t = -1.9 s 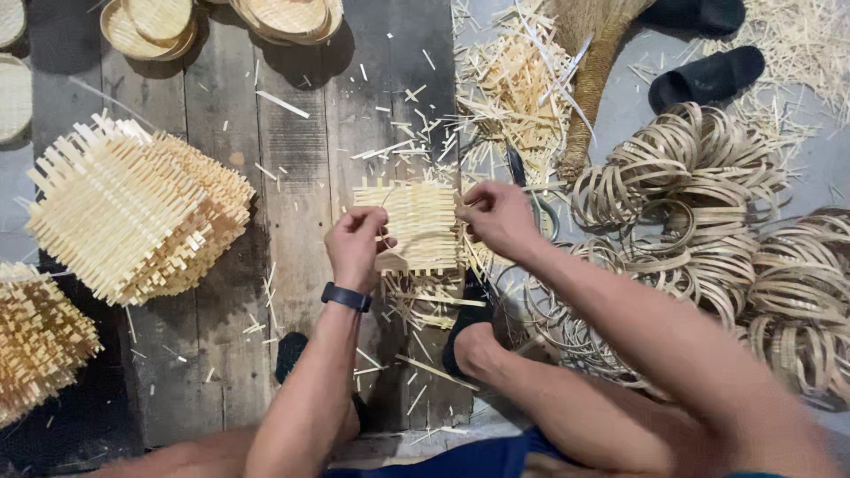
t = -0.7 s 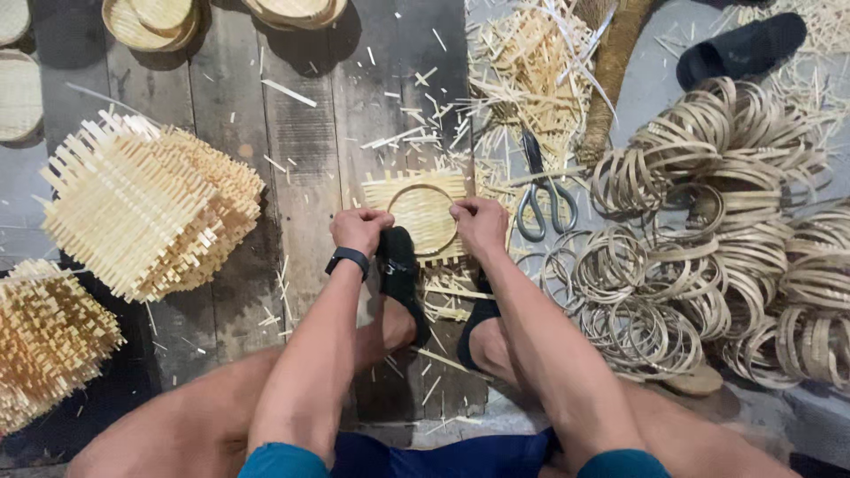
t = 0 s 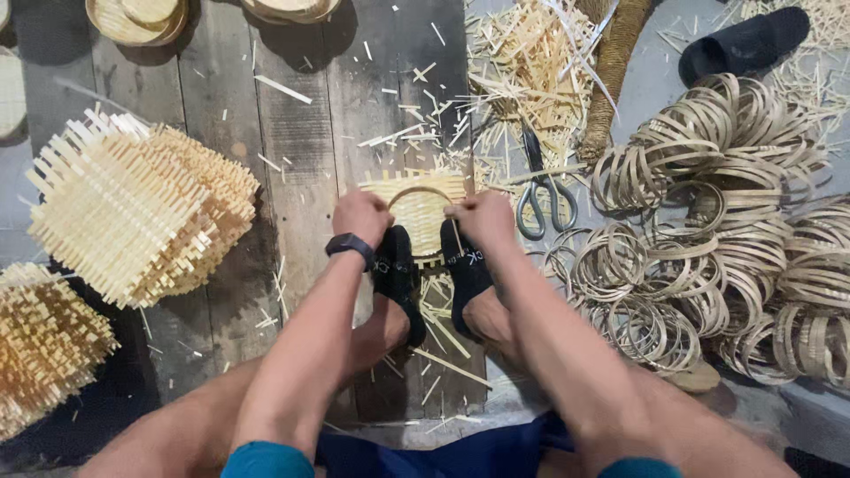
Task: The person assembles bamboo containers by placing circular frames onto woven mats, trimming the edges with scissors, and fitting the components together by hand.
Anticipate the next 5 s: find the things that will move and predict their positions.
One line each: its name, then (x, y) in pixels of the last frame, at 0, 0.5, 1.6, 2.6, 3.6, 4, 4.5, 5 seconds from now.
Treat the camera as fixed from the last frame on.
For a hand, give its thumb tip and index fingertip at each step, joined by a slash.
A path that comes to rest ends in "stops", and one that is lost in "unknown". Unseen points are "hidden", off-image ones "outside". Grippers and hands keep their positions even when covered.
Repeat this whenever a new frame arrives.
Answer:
woven bamboo mat: (418, 216) (433, 214) (417, 207) (439, 198) (447, 202) (448, 215) stops
bamboo ring: (421, 220) (430, 220) (413, 210) (431, 210) (440, 215) (442, 226) stops
large metal scissors: (541, 183) (541, 183) (541, 183) (527, 214) (482, 219) (485, 225) stops
round wooden mold with handle: hidden hidden hidden (436, 208) (442, 214) (444, 226) stops
left hand: (390, 217)/(385, 210) (422, 186)/(423, 181) (418, 195)/(416, 172) (439, 224)/(450, 202) (445, 227)/(437, 200) (440, 234)/(437, 206) (437, 243)/(447, 209) (446, 244)/(447, 207)
right hand: (454, 204)/(462, 205) (421, 249)/(419, 259) (575, 154)/(590, 157) (513, 246)/(518, 244) (502, 235)/(516, 222) (506, 236)/(520, 225) (515, 235)/(524, 223) (521, 234)/(528, 223)

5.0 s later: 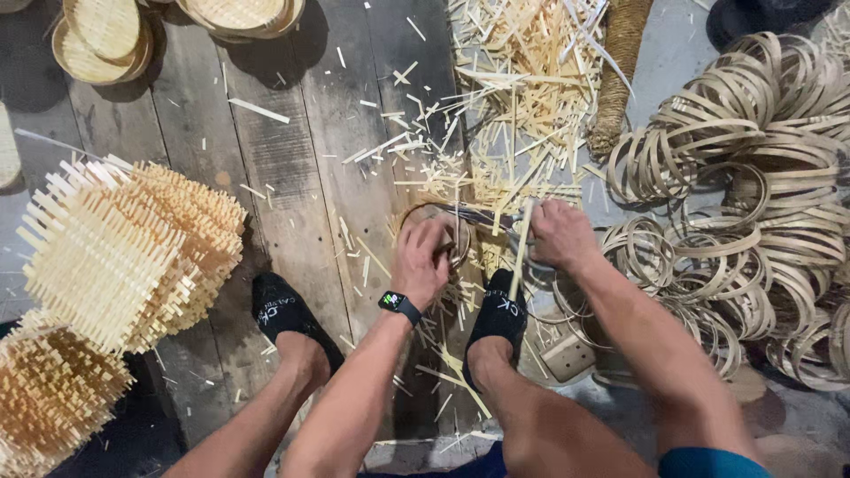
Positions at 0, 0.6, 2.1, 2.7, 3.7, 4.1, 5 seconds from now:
woven bamboo mat: (433, 232) (434, 229) (435, 242) (435, 249) (439, 284) (432, 257) (440, 250)
bamboo ring: (434, 236) (434, 235) (435, 246) (435, 249) (439, 284) (432, 257) (440, 253)
large metal scissors: (498, 220) (492, 222) (489, 227) (556, 178) (543, 178) stops
round wooden mold with handle: (437, 236) (435, 235) (437, 246) (435, 249) (436, 286) (431, 257) (449, 260)
left hand: (445, 253)/(440, 216) (451, 252)/(455, 225) (431, 260)/(453, 246) (429, 237)/(414, 209) (426, 249)/(424, 248) (413, 268)/(419, 270) (416, 241)/(424, 238)
right hand: (534, 230)/(543, 217) (526, 232)/(535, 211) (509, 242)/(532, 220) (546, 218)/(582, 188) (461, 264)/(462, 262) (455, 259)/(460, 264) (442, 269)/(456, 257)

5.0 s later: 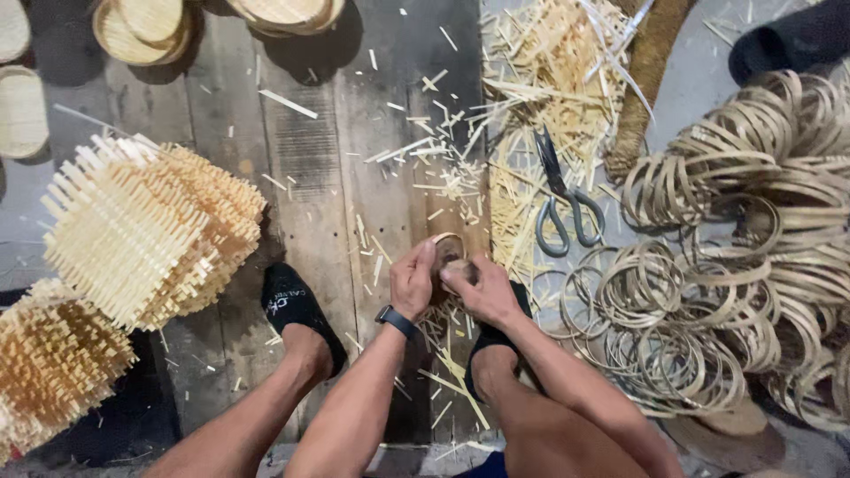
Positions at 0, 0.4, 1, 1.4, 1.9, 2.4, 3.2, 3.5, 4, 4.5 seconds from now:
woven bamboo mat: (445, 255) (281, 160) hidden hidden hidden hidden hidden hidden hidden hidden
bamboo ring: (445, 258) (281, 160) hidden hidden hidden hidden hidden hidden hidden hidden
round wooden mold with handle: (453, 266) (473, 266) (434, 253) (432, 228) (432, 228) (432, 228) hidden hidden hidden hidden
woven bamboo mat: hidden hidden hidden hidden (87, 233) (132, 211) (424, 236) stops
woven bamboo mat: hidden hidden hidden hidden hidden (65, 135) (312, 222) stops
left hand: (422, 245)/(430, 243) (222, 175)/(252, 157) (407, 254)/(390, 237) (178, 267)/(99, 232) (151, 238)/(150, 233) (80, 211)/(79, 197) (374, 226)/(344, 210) (396, 241)/(386, 227) (393, 242)/(386, 232) (365, 235)/(340, 222)
right hand: (447, 274)/(461, 263) (487, 258)/(480, 271) (451, 247)/(447, 244) (464, 244)/(457, 259) (476, 250)/(465, 260) (487, 246)/(474, 255) (462, 236)/(468, 228) (461, 237)/(467, 231) (459, 238)/(467, 230) (564, 259)/(573, 248)

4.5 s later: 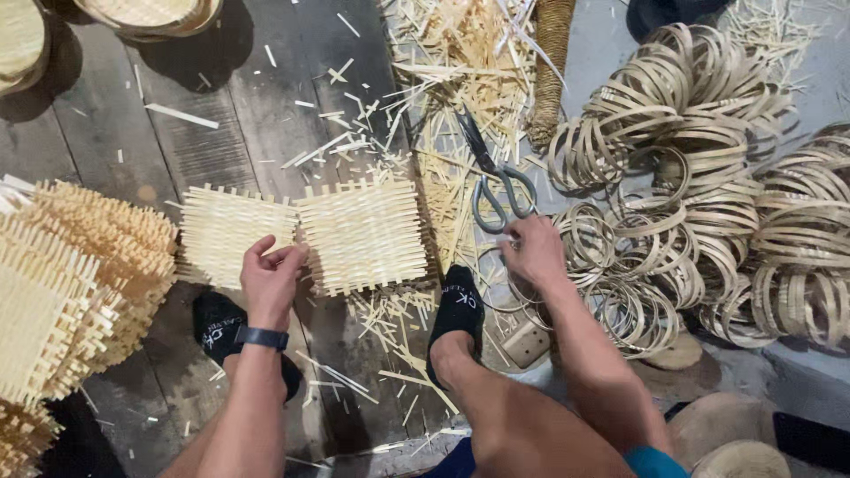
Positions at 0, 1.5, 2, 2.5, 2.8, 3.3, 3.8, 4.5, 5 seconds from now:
bamboo ring: hidden (443, 318) (436, 309) (387, 256) (392, 258) (424, 285) (394, 268) (384, 225) (377, 221)
left hand: (302, 249)/(274, 239) (408, 218)/(434, 271) (384, 224)/(417, 273) (323, 235)/(351, 232) (329, 235)/(353, 239) (379, 255)/(383, 271) (335, 227)/(341, 248) (339, 225)/(334, 220) (335, 221)/(332, 221)
right hand: (504, 242)/(511, 231) (433, 280)/(427, 261) (417, 273)/(399, 257) (468, 268)/(480, 249) (491, 279)/(494, 272) (453, 241)/(453, 272) (424, 250)/(422, 250) (408, 209)/(415, 201) (408, 209)/(415, 204)

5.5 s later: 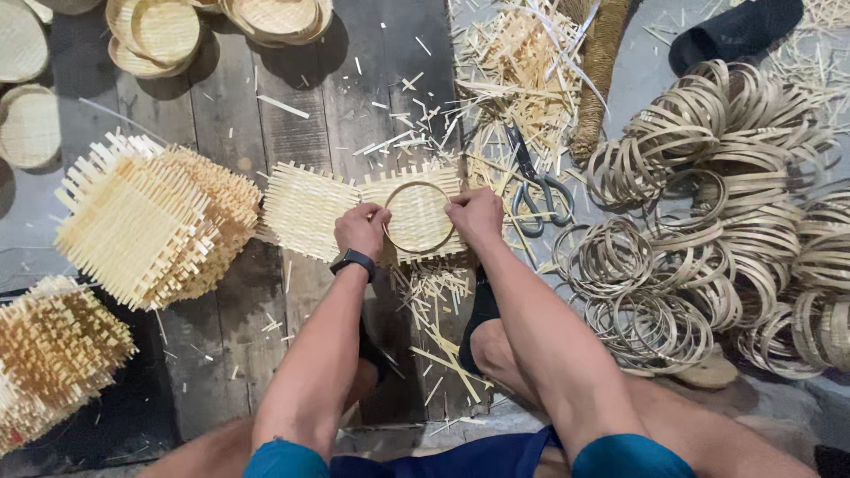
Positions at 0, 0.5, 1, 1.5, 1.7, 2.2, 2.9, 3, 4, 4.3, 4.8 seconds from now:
large metal scissors: (531, 179) (531, 179) (531, 179) (531, 179) (531, 179) (531, 179) (531, 179) (531, 179) (521, 214) (515, 265) (485, 239)
round wooden mold with handle: hidden hidden hidden hidden hidden hidden hidden hidden (431, 196) (425, 211) (427, 215)
woven bamboo mat: (413, 211) (413, 211) (413, 211) (413, 211) (417, 202) (421, 201) (419, 211) (416, 204) (425, 196) (424, 211) (426, 216)
left hand: (387, 211)/(382, 211) (382, 206)/(378, 202) (381, 208)/(375, 203) (384, 206)/(379, 201) (411, 184)/(414, 175) (410, 175)/(407, 176) (401, 177)/(402, 181) (402, 184)/(403, 178) (429, 221)/(434, 192) (434, 220)/(408, 187) (441, 222)/(413, 201)
right hand: (449, 207)/(455, 200) (444, 204)/(449, 199) (443, 206)/(449, 201) (441, 202)/(449, 200) (416, 240)/(411, 260) (423, 237)/(415, 249) (462, 170)/(469, 193) (539, 154)/(545, 157) (516, 243)/(530, 232) (506, 272)/(523, 262) (498, 258)/(513, 252)

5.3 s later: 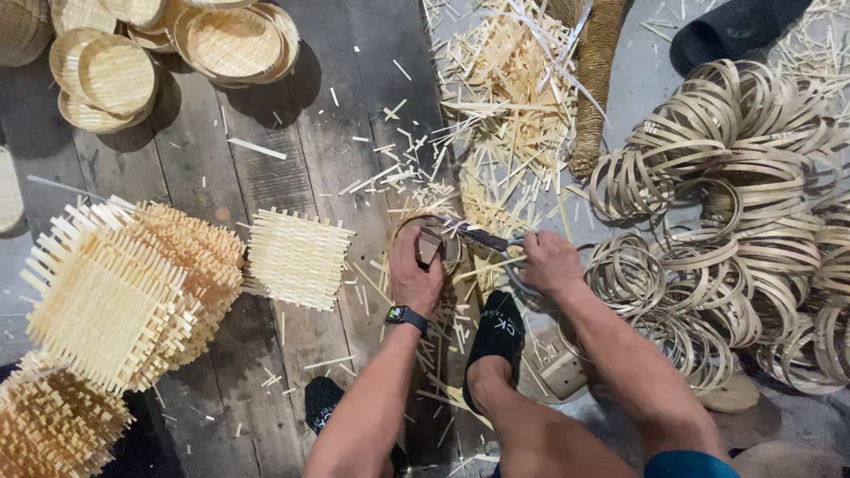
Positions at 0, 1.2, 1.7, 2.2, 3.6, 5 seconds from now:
large metal scissors: (498, 243) (487, 240) (491, 243) (491, 240) (481, 244) (530, 202)
round wooden mold with handle: (426, 247) (424, 250) (426, 255) (426, 256) (419, 264) (437, 288)
woven bamboo mat: (425, 244) (424, 246) (425, 250) (426, 250) (420, 264) (437, 284)
bamboo ring: (425, 247) (424, 250) (425, 255) (426, 255) (420, 265) (437, 285)
left hand: (435, 256)/(415, 228) (428, 268)/(440, 237) (422, 285)/(446, 259) (435, 287)/(446, 256) (418, 282)/(441, 263) (423, 251)/(420, 250)
right hand: (518, 257)/(526, 240) (497, 248)/(518, 232) (521, 246)/(530, 237) (520, 243)/(526, 232) (498, 255)/(517, 243) (458, 268)/(462, 267)

